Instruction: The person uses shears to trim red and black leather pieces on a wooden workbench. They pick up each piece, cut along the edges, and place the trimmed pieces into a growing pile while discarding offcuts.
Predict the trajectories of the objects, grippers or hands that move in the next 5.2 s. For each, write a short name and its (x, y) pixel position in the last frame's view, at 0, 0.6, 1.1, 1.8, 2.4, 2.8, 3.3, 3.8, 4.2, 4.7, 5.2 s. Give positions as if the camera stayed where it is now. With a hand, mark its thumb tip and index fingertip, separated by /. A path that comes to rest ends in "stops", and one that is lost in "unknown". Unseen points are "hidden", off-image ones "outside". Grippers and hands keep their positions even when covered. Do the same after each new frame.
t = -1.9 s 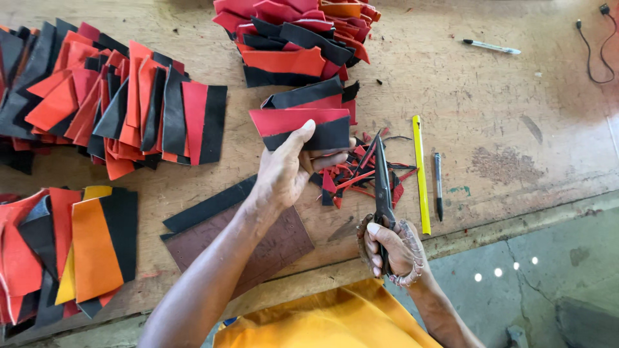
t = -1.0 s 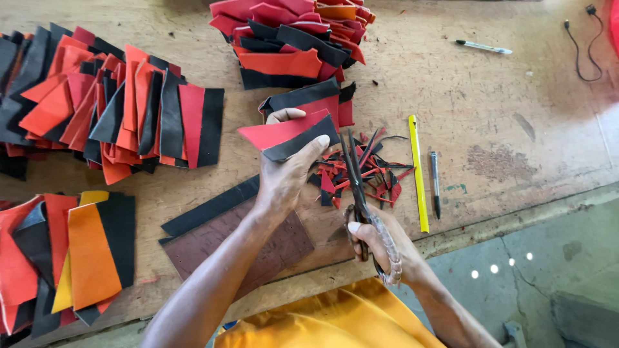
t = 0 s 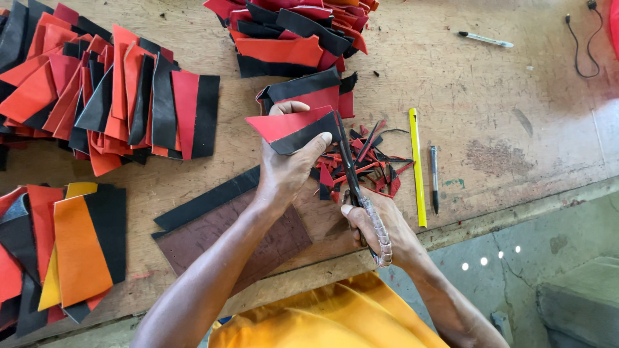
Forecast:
black shears with wrapped handles: (355, 191) (357, 192) (360, 191) (365, 186) (385, 207) (388, 204) (366, 205) (360, 202) stops
long red and black leather piece: (296, 130) (297, 129) (303, 136) (316, 142) (310, 130) (320, 122) (323, 118) (316, 113) stops
left hand: (328, 136)/(307, 110) (329, 137)/(309, 111) (337, 145)/(318, 118) (349, 153)/(330, 125) (334, 141)/(333, 119) (337, 142)/(321, 95) (340, 144)/(327, 115) (336, 141)/(322, 111) stops
right hand: (347, 210)/(346, 212) (348, 205)/(347, 214) (354, 208)/(350, 207) (357, 194)/(351, 200) (375, 225)/(374, 234) (377, 223)/(375, 232) (359, 227)/(360, 229) (352, 220)/(355, 226) (353, 220)/(356, 224) (352, 218)/(357, 222) (352, 214)/(355, 224)

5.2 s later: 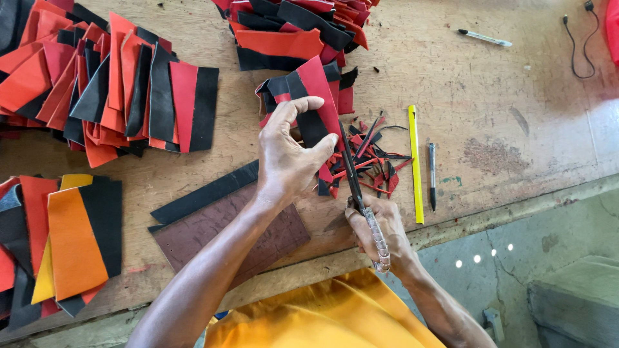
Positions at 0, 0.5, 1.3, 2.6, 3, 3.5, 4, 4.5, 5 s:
black shears with wrapped handles: (356, 195) (359, 189) (357, 188) (358, 180) (356, 181) (358, 169) (359, 169) (359, 163) (358, 163)
long red and black leather piece: (314, 108) (325, 106) (322, 108) (330, 115) (331, 119) (337, 123) (339, 123) (345, 134) (343, 135)
left hand: (333, 138)/(321, 104) (339, 141)/(328, 108) (338, 140)/(329, 107) (345, 144)/(336, 105) (343, 143)/(334, 106) (348, 143)/(341, 101) (349, 144)/(342, 100) (356, 151)/(348, 101) (354, 153)/(349, 105)
right hand: (348, 210)/(351, 220) (349, 207)/(351, 210) (349, 201)/(351, 205) (349, 195)/(345, 200) (348, 198)/(344, 205) (346, 185)/(343, 188) (348, 185)/(341, 192) (342, 182)/(340, 180) (343, 176)/(342, 187)

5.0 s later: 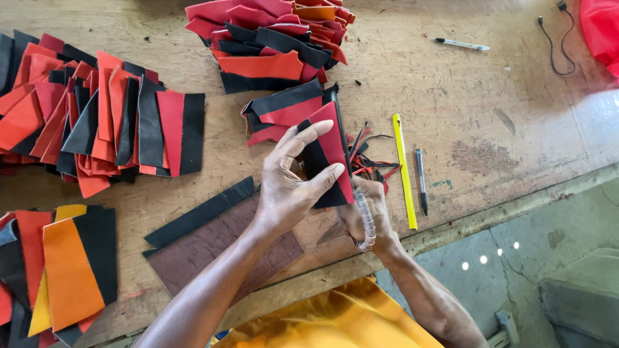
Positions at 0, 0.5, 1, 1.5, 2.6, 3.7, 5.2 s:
black shears with wrapped handles: (350, 176) (392, 176) (402, 189) (392, 184) (385, 188) (364, 238) (365, 236)
long red and black leather piece: (325, 155) (324, 140) (288, 110) hidden (189, 156) stops
flared red and black leather piece: (288, 105) (288, 105) (288, 105) (288, 105) (325, 108) (317, 184) (313, 183)
left hand: (342, 169)/(333, 123) (288, 135)/(291, 100) (272, 140)/(275, 88) (237, 127)/(228, 89) (308, 120)/(312, 92) (331, 184)/(332, 173) (329, 181)/(332, 171)
right hand: (337, 189)/(337, 201) (376, 191)/(370, 198) (384, 195)/(383, 209) (378, 192)/(375, 205) (370, 199)/(371, 209) (363, 264)/(365, 263) (360, 259)/(369, 259)

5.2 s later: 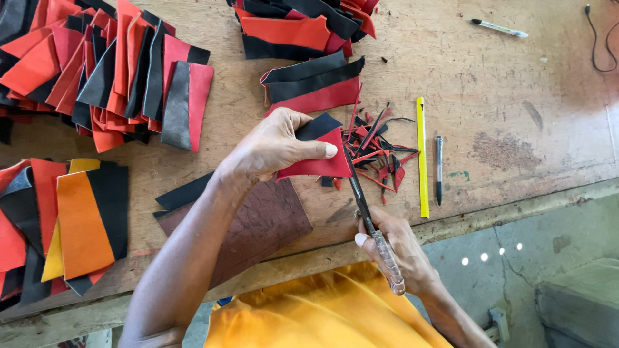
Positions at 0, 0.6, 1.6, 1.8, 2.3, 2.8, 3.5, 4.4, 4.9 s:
black shears with wrapped handles: (366, 215) (368, 217) (370, 215) (371, 215) (371, 213) (371, 207) (370, 208) (379, 193) (379, 191)
flared red and black leather piece: (314, 150) (315, 153) (322, 162) (324, 161) (324, 163) (332, 170) (333, 178) (331, 119) (326, 108)
left hand: (333, 152)/(337, 143) (335, 154)/(338, 149) (336, 163)/(335, 164) (342, 161)/(345, 161) (341, 163)/(346, 160) (347, 158)/(349, 164) (347, 165)/(354, 168) (313, 111)/(317, 101) (323, 119)/(311, 79)
right hand: (358, 237)/(368, 239) (361, 240)/(370, 245) (362, 235)/(372, 241) (363, 232)/(370, 239) (363, 232)/(359, 236) (360, 225)/(366, 230) (360, 225)/(362, 231) (366, 204)/(366, 216) (366, 205)/(364, 213)

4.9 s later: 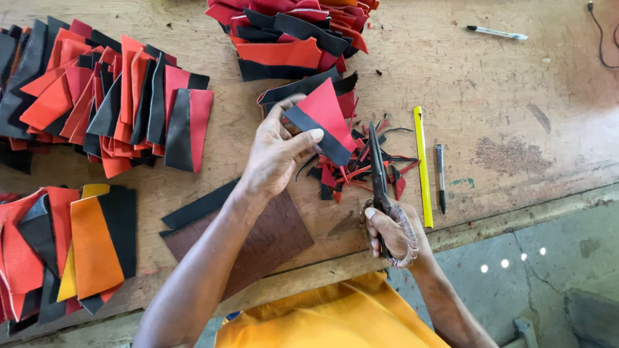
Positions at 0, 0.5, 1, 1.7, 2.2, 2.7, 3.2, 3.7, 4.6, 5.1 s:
black shears with wrapped handles: (381, 197) (381, 205) (373, 208) (348, 205) (341, 199) (342, 196) (343, 196) (343, 196) (349, 195) (356, 200)
flared red and black leather piece: (323, 120) (313, 105) (289, 114) (271, 138) (274, 136) (274, 135) (275, 135) (274, 136) (286, 147) (294, 147)
left hand: (320, 130)/(308, 93) (322, 128)/(263, 57) (306, 122)/(317, 117) (306, 133)/(295, 127) (307, 133)/(295, 122) (309, 132)/(299, 125) (310, 132)/(299, 123) (308, 133)/(299, 123) (323, 147)/(313, 137) (329, 150)/(314, 133)
right hand: (369, 212)/(367, 219) (370, 222)/(373, 234) (361, 227)/(362, 234) (339, 222)/(342, 227) (332, 216)/(339, 222) (334, 213)/(341, 219) (334, 211)/(339, 219) (335, 213)/(343, 219) (341, 212)/(343, 210) (347, 213)/(348, 225)

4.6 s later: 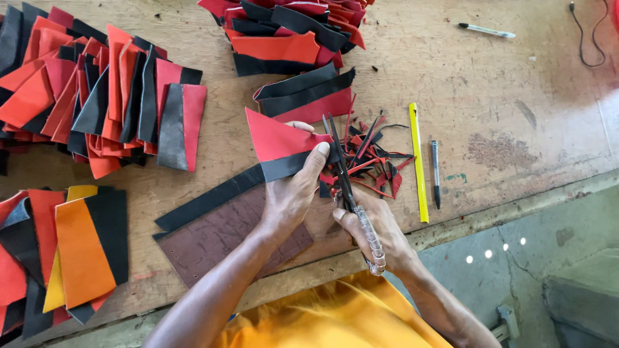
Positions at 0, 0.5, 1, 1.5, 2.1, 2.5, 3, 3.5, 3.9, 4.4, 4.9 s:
black shears with wrapped handles: (348, 195) (353, 199) (372, 218) (366, 213) (365, 208) (365, 208) (366, 206) (368, 201) (368, 201) (362, 206) (385, 199)
flared red and black leather piece: (284, 146) (292, 146) (324, 124) (322, 126) (323, 127) (322, 127) (327, 127) (333, 130) (334, 130) (335, 134) (334, 165)
left hand: (324, 147)/(313, 136) (329, 150)/(314, 131) (341, 161)/(331, 134) (347, 161)/(329, 131) (345, 159)/(332, 133) (346, 160)/(331, 129) (345, 158)/(334, 116) (349, 168)/(344, 133) (348, 169)/(345, 133) (348, 173)/(343, 140) (320, 132)/(308, 136)
right hand: (341, 213)/(342, 210) (345, 213)/(345, 225) (367, 240)/(364, 241) (357, 231)/(361, 227) (357, 223)/(360, 230) (359, 225)/(361, 232) (357, 225)/(357, 233) (358, 216)/(355, 217) (358, 215)/(355, 222) (356, 223)/(361, 238) (374, 212)/(376, 224)

